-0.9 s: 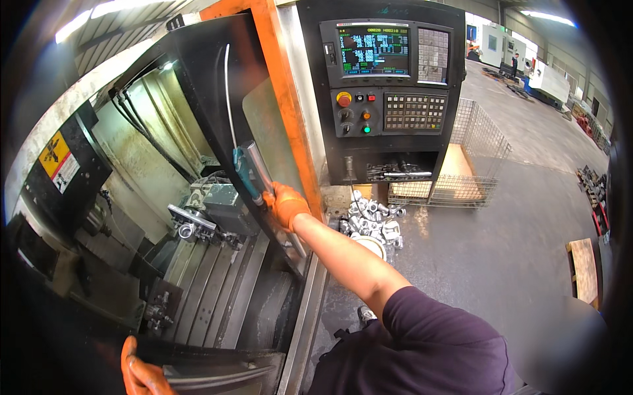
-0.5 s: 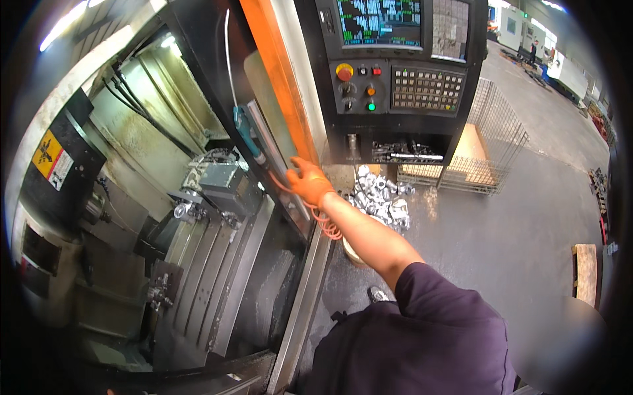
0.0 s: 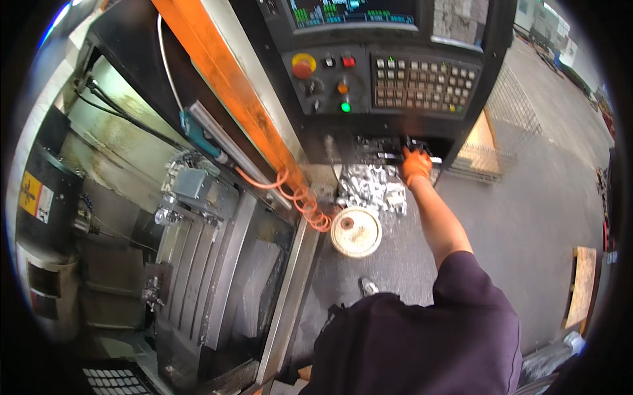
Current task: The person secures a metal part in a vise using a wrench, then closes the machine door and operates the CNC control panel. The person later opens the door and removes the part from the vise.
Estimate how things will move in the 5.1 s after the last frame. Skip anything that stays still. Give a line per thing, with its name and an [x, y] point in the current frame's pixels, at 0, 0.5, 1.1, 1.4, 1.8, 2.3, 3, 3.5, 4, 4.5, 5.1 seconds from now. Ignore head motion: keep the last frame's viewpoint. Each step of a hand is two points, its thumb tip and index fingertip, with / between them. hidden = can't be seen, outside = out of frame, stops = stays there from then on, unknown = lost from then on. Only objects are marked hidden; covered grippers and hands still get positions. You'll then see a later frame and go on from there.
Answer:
T-handle socket wrench: [408, 157] [406, 156] [325, 226] [237, 290] [194, 303] [148, 247] [153, 236] [166, 238] [151, 231] [149, 233] [147, 235]
left hand: outside [226, 315]/[213, 313] [314, 271]/[298, 254] [258, 289]/[253, 279] [225, 298]/[218, 294] [182, 242]/[182, 239] [184, 233]/[183, 230] [195, 238]/[199, 242] [177, 240]/[188, 240] [182, 234]/[173, 233] [168, 236]/[178, 234]
right hand: [406, 161]/[406, 150] [410, 158]/[408, 156] [334, 240]/[323, 228] [276, 296]/[261, 288] [230, 229]/[225, 217] [181, 190]/[177, 179] [182, 190]/[179, 184] stops

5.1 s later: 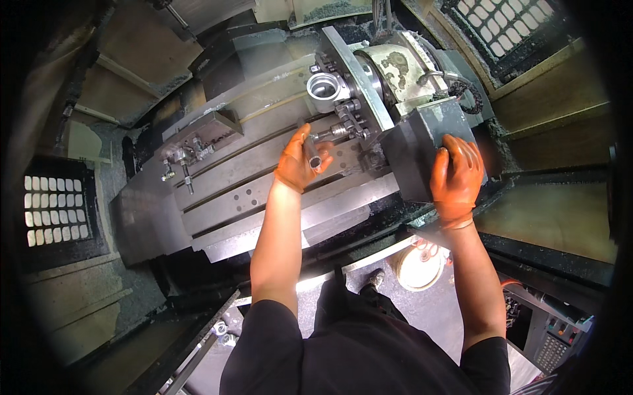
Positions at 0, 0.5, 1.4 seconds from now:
T-handle socket wrench: [313, 148] [275, 95] [280, 86]
left hand: [306, 126]/[321, 135] [288, 99]/[286, 92] [296, 91]/[292, 80]

